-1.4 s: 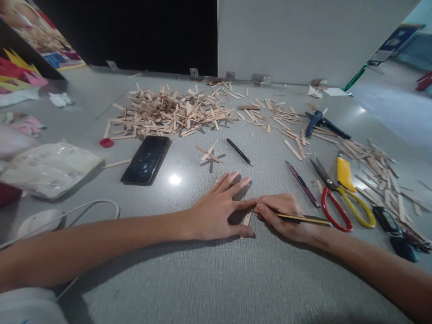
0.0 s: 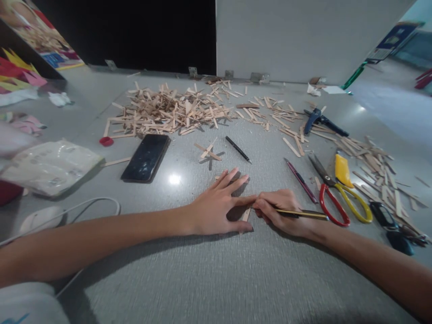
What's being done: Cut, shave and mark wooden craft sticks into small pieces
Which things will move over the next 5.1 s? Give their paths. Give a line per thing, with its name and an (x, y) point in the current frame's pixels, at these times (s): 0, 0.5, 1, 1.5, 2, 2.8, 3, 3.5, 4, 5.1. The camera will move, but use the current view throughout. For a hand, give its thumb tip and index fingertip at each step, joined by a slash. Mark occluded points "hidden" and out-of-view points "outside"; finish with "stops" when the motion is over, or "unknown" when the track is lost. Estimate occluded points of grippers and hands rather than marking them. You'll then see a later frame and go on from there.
yellow and black striped pencil: (290, 212) (289, 212) (290, 213) (290, 210) (288, 210) (288, 211) (288, 213) (289, 207) (298, 199) (292, 213)
wooden craft stick: (246, 214) (246, 215) (246, 214) (245, 215) (246, 214) (246, 214) (245, 214) (246, 214) (248, 197) (247, 209)
right hand: (254, 199)/(260, 218) (255, 200)/(261, 217) (254, 201)/(263, 219) (254, 198)/(262, 218) (252, 199)/(260, 217) (254, 202)/(258, 218) (253, 205)/(258, 220) (255, 196)/(264, 217) (267, 180)/(265, 201) (258, 198)/(264, 219)

